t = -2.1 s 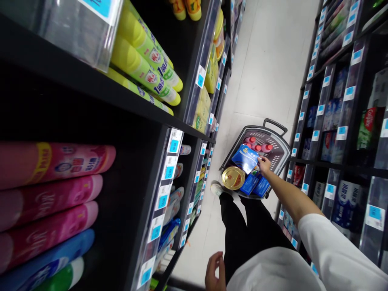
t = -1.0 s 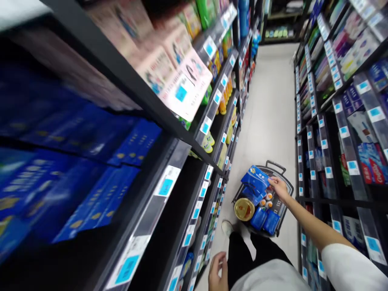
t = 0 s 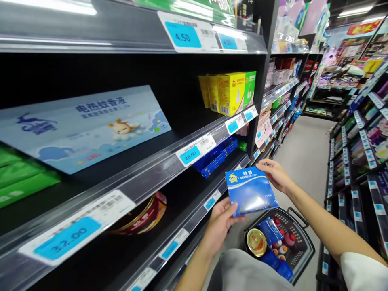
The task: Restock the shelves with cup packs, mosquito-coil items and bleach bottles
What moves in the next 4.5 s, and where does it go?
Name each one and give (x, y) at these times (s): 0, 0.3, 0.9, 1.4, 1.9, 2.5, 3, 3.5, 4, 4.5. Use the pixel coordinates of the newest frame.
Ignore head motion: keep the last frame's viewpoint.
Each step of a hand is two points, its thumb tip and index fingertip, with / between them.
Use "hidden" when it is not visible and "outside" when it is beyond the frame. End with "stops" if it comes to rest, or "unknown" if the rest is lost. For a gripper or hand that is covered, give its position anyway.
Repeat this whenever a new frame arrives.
blue mosquito-coil box: (250, 191) (231, 158) (227, 145) (227, 144) (230, 143) hidden hidden hidden hidden hidden
blue mosquito-coil box: (270, 231) (270, 231) (270, 231) (270, 231) (270, 231) (270, 231) (270, 231) (268, 228) (275, 221) hidden
left hand: (240, 201)/(241, 198) (224, 168)/(225, 169) (220, 139)/(222, 139) (219, 141)/(219, 144) (246, 161)/(244, 157) (248, 261)/(243, 264) (244, 284)/outside outside (238, 276)/(233, 283) (257, 225)/(254, 227)
right hand: (256, 165)/(259, 166) (262, 162)/(261, 161) (292, 211)/(287, 211) (297, 219)/(292, 218) (290, 221)/(286, 223) (288, 261)/(288, 266) (278, 251)/(277, 254) (273, 238)/(272, 241) (280, 232)/(280, 236) unknown

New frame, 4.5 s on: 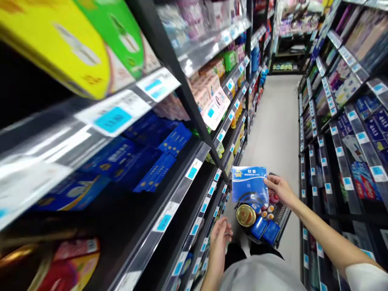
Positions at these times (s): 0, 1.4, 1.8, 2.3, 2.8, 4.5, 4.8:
blue mosquito-coil box: hidden (141, 175) (144, 167) (145, 164) (146, 160) hidden hidden
left hand: (227, 222)/(228, 220) (125, 201)/(124, 191) (128, 186)/(129, 174) (130, 186)/(127, 176) (131, 182)/(126, 175) (239, 238)/(237, 243) (238, 219)/(237, 220)

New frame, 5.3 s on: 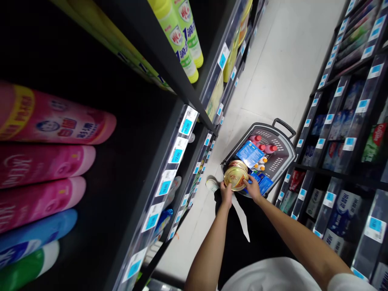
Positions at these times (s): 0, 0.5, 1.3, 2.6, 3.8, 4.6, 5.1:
purple mosquito-coil tub with gold lid: (236, 177) (241, 199) hidden hidden hidden hidden hidden
left hand: (232, 181)/(228, 180) (229, 214)/(224, 210) unknown
right hand: (242, 177)/(243, 175) (255, 206)/(259, 192) unknown

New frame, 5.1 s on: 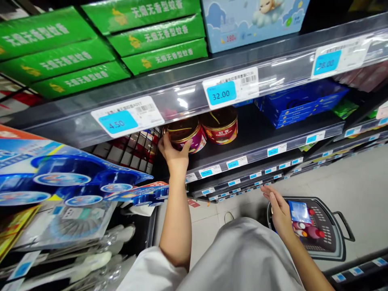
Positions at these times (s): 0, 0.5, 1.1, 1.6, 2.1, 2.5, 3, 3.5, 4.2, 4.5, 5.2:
blue mosquito-coil box: (299, 212) (299, 212) (299, 212) (299, 212) (300, 205) (315, 207) (347, 226) (337, 241) outside outside (358, 93)
left hand: (189, 141)/(169, 130) (225, 161)/(217, 150) (261, 229)/(257, 228) (253, 235)/(248, 238) (253, 231)/(248, 234) (264, 224)/(259, 225) (284, 218)/(280, 216) (286, 223)/(286, 213) (350, 239)/(318, 190) outside/(381, 168) (339, 115)/(333, 88)
right hand: (270, 193)/(264, 187) (294, 213)/(284, 209) (288, 223)/(288, 226) (290, 218)/(304, 216) (287, 216)/(301, 211) (301, 215)/(304, 217) (345, 246)/(312, 226) (363, 259)/(308, 223) (386, 243)/(326, 205) outside/(355, 186) outside/(381, 169)

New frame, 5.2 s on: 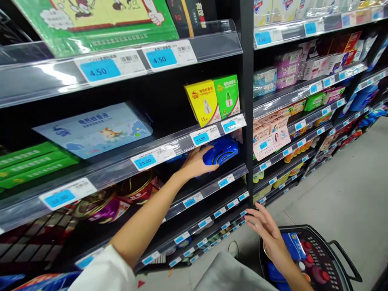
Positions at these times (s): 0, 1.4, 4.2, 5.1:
blue mosquito-coil box: (293, 246) (293, 246) (282, 237) (192, 170)
left hand: (217, 166)/(213, 146) (221, 148)/(219, 141) (249, 250)/(251, 251) (187, 186)/(185, 178)
right hand: (258, 222)/(256, 205) (269, 233)/(263, 222) (288, 252)/(291, 254) (207, 164)/(209, 168)

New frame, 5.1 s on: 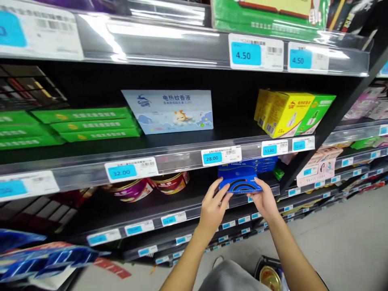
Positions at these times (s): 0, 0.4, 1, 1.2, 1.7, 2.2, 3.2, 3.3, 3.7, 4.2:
blue mosquito-coil box: (240, 179) (235, 170) (238, 167) (238, 168) (236, 166) (236, 167) hidden hidden hidden hidden
blue mosquito-coil box: hidden (286, 282) (286, 282) (286, 282) (286, 282) hidden hidden hidden outside (298, 290)
left hand: (228, 194)/(230, 186) (228, 173)/(227, 168) (227, 167)/(225, 163) (228, 168)/(226, 162) (227, 169)/(225, 162) (235, 196)/(229, 186) unknown
right hand: (255, 177)/(251, 181) (255, 180)/(249, 178) (264, 193)/(259, 192) (266, 197)/(262, 196) (284, 215)/(278, 212) (313, 265)/(306, 263) unknown

